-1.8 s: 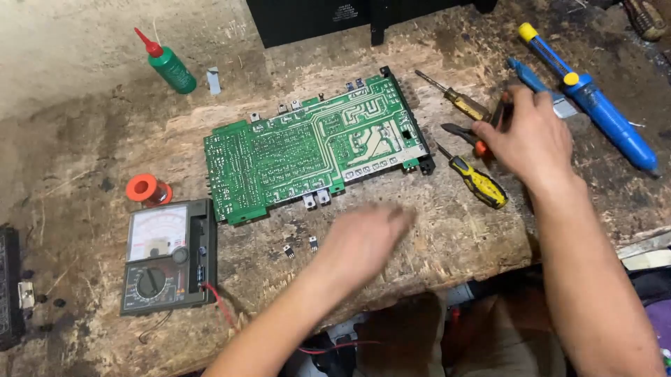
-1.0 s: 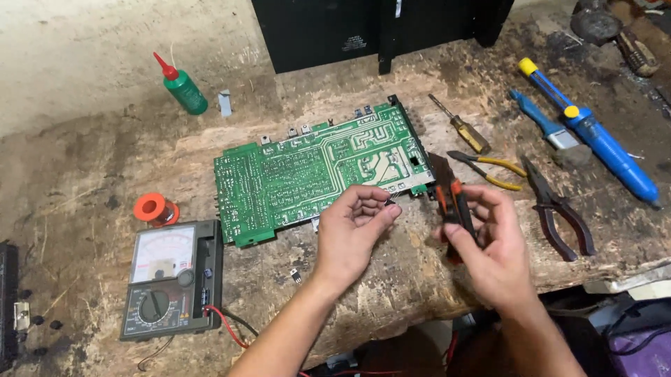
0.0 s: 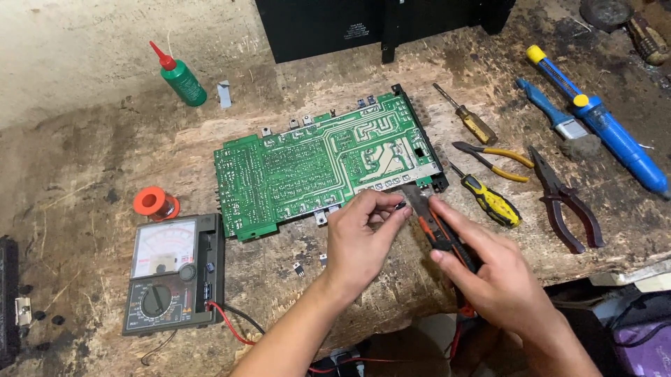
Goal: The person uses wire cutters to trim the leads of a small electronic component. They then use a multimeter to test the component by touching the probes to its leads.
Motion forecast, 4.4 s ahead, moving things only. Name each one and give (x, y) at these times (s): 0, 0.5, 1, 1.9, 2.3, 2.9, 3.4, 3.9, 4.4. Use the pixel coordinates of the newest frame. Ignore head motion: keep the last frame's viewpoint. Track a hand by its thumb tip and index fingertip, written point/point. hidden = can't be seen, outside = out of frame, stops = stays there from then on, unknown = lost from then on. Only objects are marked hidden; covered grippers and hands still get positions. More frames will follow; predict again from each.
orange and black utility knife: (440, 239) (444, 240) (437, 240) (433, 215) (443, 205) (427, 211) (417, 208) (425, 204) (452, 177)
small black transistor: (399, 205) (400, 209) (403, 207) (399, 201) (398, 202) (400, 200) (390, 194) stops
left hand: (404, 214)/(399, 203) (406, 215)/(401, 203) (404, 214)/(399, 204) (402, 208)/(391, 196) (405, 210)/(394, 199) (390, 202)/(400, 194) (382, 199)/(393, 198) stops
right hand: (436, 257)/(434, 202) (441, 257)/(439, 203) (433, 256)/(431, 204) (425, 219)/(418, 200) (435, 213)/(428, 193) (420, 209)/(413, 195) (413, 208)/(402, 197) (415, 208)/(411, 188) (445, 185)/(439, 166)

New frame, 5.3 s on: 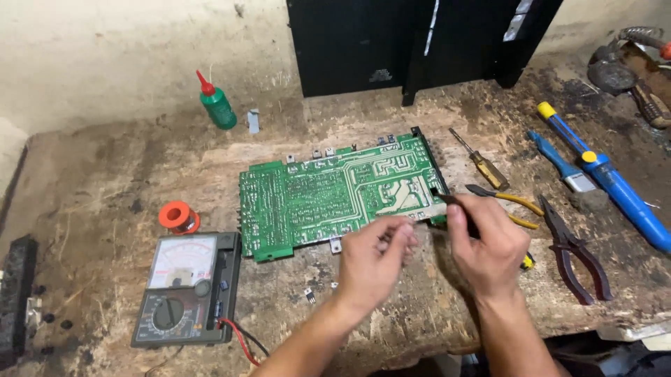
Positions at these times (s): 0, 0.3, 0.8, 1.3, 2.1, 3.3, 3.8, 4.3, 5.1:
orange and black utility knife: (465, 217) (434, 231) (451, 229) (435, 232) (439, 232) (443, 233) (447, 230) (442, 233) (441, 233)
left hand: (409, 233)/(414, 226) (399, 225)/(406, 219) (403, 226)/(410, 223) (403, 224)/(410, 218) (405, 227)/(412, 221) (402, 222)/(411, 220) (411, 227)/(407, 213) (410, 229)/(401, 217) (412, 231)/(403, 218)
right hand: (452, 208)/(448, 203) (418, 222)/(419, 219) (431, 216)/(432, 216) (419, 221)/(418, 219) (424, 221)/(423, 219) (422, 220)/(420, 218) (428, 216)/(425, 214) (423, 220)/(421, 219) (425, 223)/(426, 219)

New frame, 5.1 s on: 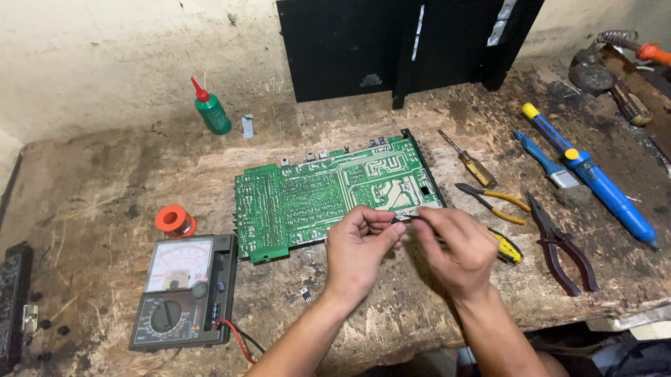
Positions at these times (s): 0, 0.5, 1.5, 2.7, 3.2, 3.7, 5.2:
orange and black utility knife: (432, 230) (446, 225) (443, 227) (437, 219) (440, 224) (445, 228) (442, 232)
left hand: (404, 228)/(394, 216) (401, 226)/(393, 215) (398, 225)/(389, 214) (399, 222)/(390, 210) (401, 220)/(396, 206) (398, 218)/(394, 202) (402, 225)/(401, 206)
right hand: (416, 221)/(417, 217) (427, 209)/(425, 205) (425, 211)/(423, 207) (420, 207)/(420, 201) (420, 211)/(418, 203) (423, 212)/(420, 205) (420, 219)/(418, 215)

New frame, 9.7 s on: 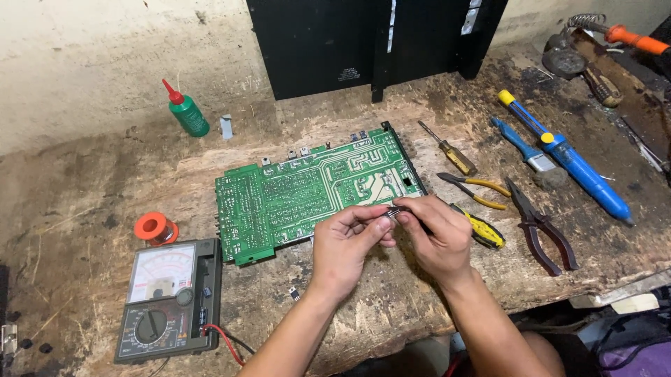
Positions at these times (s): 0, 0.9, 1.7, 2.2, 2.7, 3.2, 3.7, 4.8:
orange and black utility knife: (421, 223) (420, 224) (423, 224) (423, 224) (443, 214) (423, 225) (414, 228) (413, 226)
right hand: (396, 210)/(392, 205) (396, 210)/(391, 203) (403, 210)/(397, 202) (398, 214)/(393, 206) (426, 203)/(421, 196) (406, 213)/(403, 207) (397, 214)/(394, 210) (396, 213)/(394, 210)

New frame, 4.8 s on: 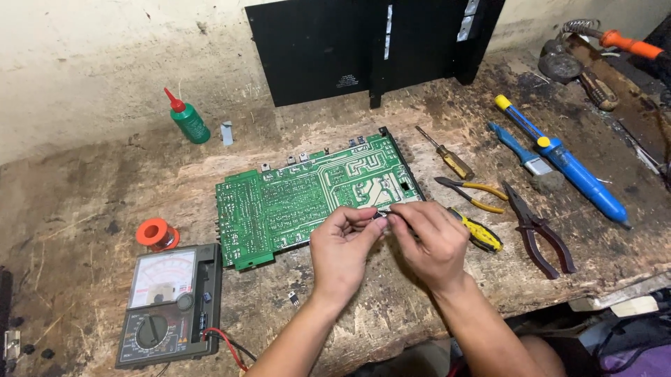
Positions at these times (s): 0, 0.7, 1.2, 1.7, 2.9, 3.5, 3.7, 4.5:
orange and black utility knife: (410, 228) (434, 209) (443, 202) (444, 202) (444, 200) (436, 204) (438, 205) (464, 205)
small black transistor: (380, 215) (367, 210) (358, 207) (366, 218) (361, 204) (361, 209) (360, 207) hidden
left hand: (384, 222)/(375, 211) (375, 218)/(366, 204) (370, 216)/(360, 200) (376, 231)/(373, 219) (365, 212)/(356, 196) (366, 216)/(362, 202) (365, 215)/(360, 203) (374, 223)/(379, 221)
right hand: (393, 216)/(391, 213) (415, 199)/(415, 192) (431, 191)/(429, 194) (434, 195)/(437, 191) (436, 196)/(441, 186) (424, 200)/(429, 193) (426, 202)/(429, 195) (445, 200)/(452, 188)

